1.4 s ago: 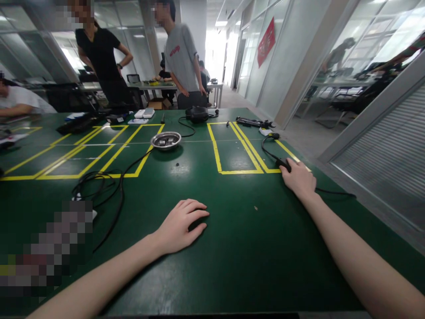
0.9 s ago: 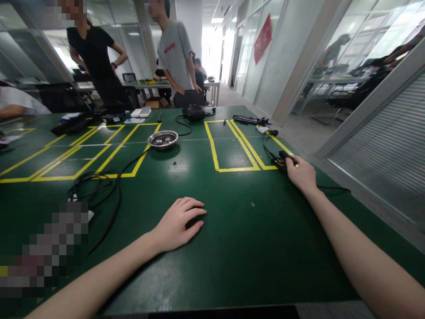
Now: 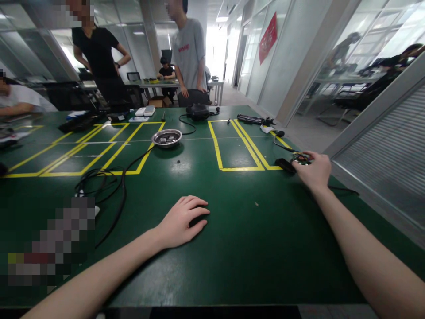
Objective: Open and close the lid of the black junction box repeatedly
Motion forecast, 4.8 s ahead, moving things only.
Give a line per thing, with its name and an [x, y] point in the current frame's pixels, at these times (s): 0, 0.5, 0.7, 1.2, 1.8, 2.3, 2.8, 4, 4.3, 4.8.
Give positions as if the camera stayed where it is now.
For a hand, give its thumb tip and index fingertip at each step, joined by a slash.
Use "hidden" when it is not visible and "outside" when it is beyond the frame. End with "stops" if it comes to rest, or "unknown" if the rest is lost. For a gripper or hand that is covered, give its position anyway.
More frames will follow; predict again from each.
black junction box lid: [305, 156] [256, 171] [234, 178] [211, 202] [212, 195] [210, 192] [211, 191] stops
black junction box base: [286, 166] [264, 170] [230, 193] [217, 234] [216, 234] [215, 226] [215, 222] [216, 217] stops
circuit board with black power cord: [301, 159] [277, 166] [235, 186] [220, 214] [217, 213] [213, 207] [212, 207] [216, 214] stops
left hand: [205, 221]/[211, 216] [206, 220]/[212, 216] [207, 220]/[215, 211] [211, 222]/[213, 213] [208, 212]/[210, 208] [203, 207]/[205, 203] [202, 206]/[205, 202] [201, 214]/[204, 214] [209, 228]/[204, 216] [207, 220]/[203, 215]
right hand: [293, 161]/[300, 154] [269, 167]/[271, 169] [236, 190]/[237, 191] [221, 227]/[215, 211] [221, 224]/[215, 203] [222, 222]/[210, 202] [219, 210]/[216, 198] [232, 209]/[228, 210] [232, 211]/[229, 214] [230, 215]/[229, 218]

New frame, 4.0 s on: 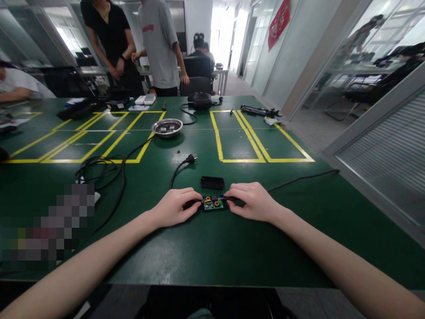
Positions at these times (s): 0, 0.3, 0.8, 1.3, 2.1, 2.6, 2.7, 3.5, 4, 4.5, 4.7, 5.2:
black junction box lid: [212, 183] [212, 183] [212, 183] [212, 183] [212, 190] [213, 196] [213, 197] [213, 199] [212, 200] [208, 197] [212, 199] [213, 200]
left hand: [199, 203]/[202, 204] [206, 217]/[202, 205] [204, 210]/[201, 205] [204, 211]/[201, 205] [204, 211]/[209, 181] [204, 211]/[210, 195] [204, 211]/[209, 196] [210, 207]/[215, 195] [211, 210]/[214, 196] [211, 205]/[208, 197] stops
right hand: [230, 199]/[226, 201] [229, 202]/[227, 204] [228, 206]/[227, 208] [227, 196]/[220, 195] [224, 195]/[219, 191] [227, 203]/[227, 201] [227, 206]/[228, 203] [215, 206]/[212, 199] [215, 208]/[213, 203] [213, 210]/[207, 200] [213, 204]/[215, 199] [214, 206]/[213, 201]

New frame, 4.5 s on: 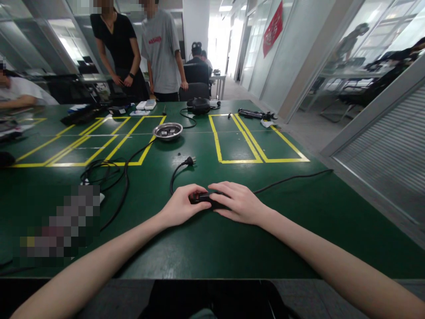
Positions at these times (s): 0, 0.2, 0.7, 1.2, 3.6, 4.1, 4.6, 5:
black junction box lid: [208, 197] [212, 198] [213, 199] [214, 200] [293, 156] [298, 156] [251, 182] [198, 212]
black junction box base: [210, 203] [212, 203] [213, 203] [214, 207] [284, 163] [285, 161] [278, 162] [212, 239]
circuit board with black power cord: hidden hidden hidden hidden [285, 160] [293, 158] [283, 160] [216, 219]
right hand: [214, 208]/[207, 199] [213, 203]/[215, 199] [214, 205]/[213, 200] [213, 216]/[206, 198] [299, 155]/[298, 158] [283, 159]/[293, 157] [273, 164]/[279, 163] [215, 230]/[209, 218]

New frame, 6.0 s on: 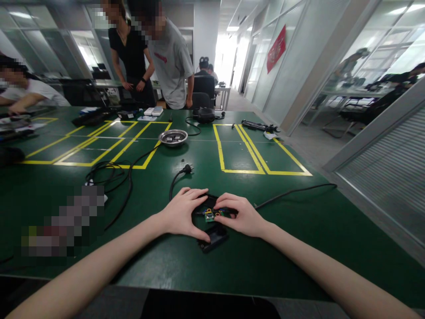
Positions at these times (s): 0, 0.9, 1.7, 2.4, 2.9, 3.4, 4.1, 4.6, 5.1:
black junction box lid: [208, 202] [207, 192] stops
black junction box base: [214, 238] [206, 218] stops
circuit board with black power cord: [212, 215] [211, 205] [207, 199] [209, 213] [208, 213] [209, 214] [210, 214] [211, 217] [211, 218]
left hand: [208, 242]/[211, 200] [204, 200]/[204, 191] [195, 195]/[197, 197] [194, 198]/[193, 201] [198, 203]/[198, 207] [200, 203]/[199, 206] [200, 202]/[201, 205] [202, 205]/[203, 208] [203, 206]/[203, 209]
right hand: [214, 218]/[213, 212] [214, 210]/[206, 200] [226, 193]/[231, 203] [227, 201]/[234, 213] [222, 206]/[225, 214] [221, 208]/[225, 215] [223, 208]/[226, 215] [224, 210]/[221, 212] [223, 207]/[219, 208]

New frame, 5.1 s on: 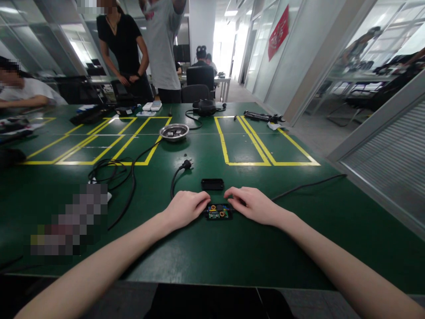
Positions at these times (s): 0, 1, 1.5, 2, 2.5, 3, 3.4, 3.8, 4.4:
black junction box lid: [212, 183] [212, 183] [212, 184] [213, 189] [215, 190] [217, 201] stops
left hand: [208, 200]/[207, 203] [201, 191]/[203, 191] [199, 186]/[201, 186] [209, 214]/[208, 194] [208, 214]/[213, 187] [209, 214]/[211, 196] [209, 213]/[211, 195] [209, 213]/[208, 200] [213, 210]/[212, 197]
right hand: [229, 201]/[225, 201] [226, 193]/[222, 191] [228, 188]/[221, 181] [225, 194]/[221, 195] [226, 194]/[220, 181] [230, 199]/[226, 197] [227, 199]/[230, 201] [224, 209]/[227, 205] [222, 208]/[217, 199]

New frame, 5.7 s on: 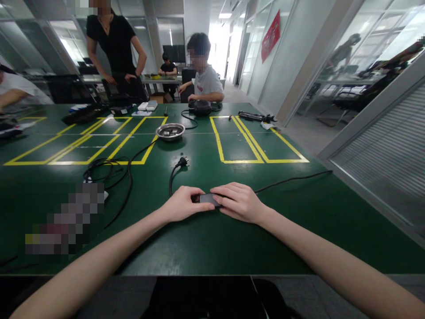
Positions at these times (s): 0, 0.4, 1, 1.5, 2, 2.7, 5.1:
black junction box lid: [209, 198] [209, 196] [214, 197] [214, 196] [214, 196] [210, 196] [293, 158]
black junction box base: [211, 205] [211, 203] [214, 201] [214, 201] [214, 201] [210, 202] [285, 165]
left hand: [214, 207]/[208, 205] [214, 206]/[206, 200] [212, 204]/[209, 197] [212, 205]/[207, 197] [211, 206]/[206, 199] [211, 202]/[205, 198] [208, 207]/[212, 196]
right hand: [218, 207]/[211, 203] [216, 211]/[210, 198] [214, 206]/[212, 196] [214, 203]/[212, 194] [214, 207]/[212, 196] [215, 207]/[200, 193] [294, 161]/[297, 158]

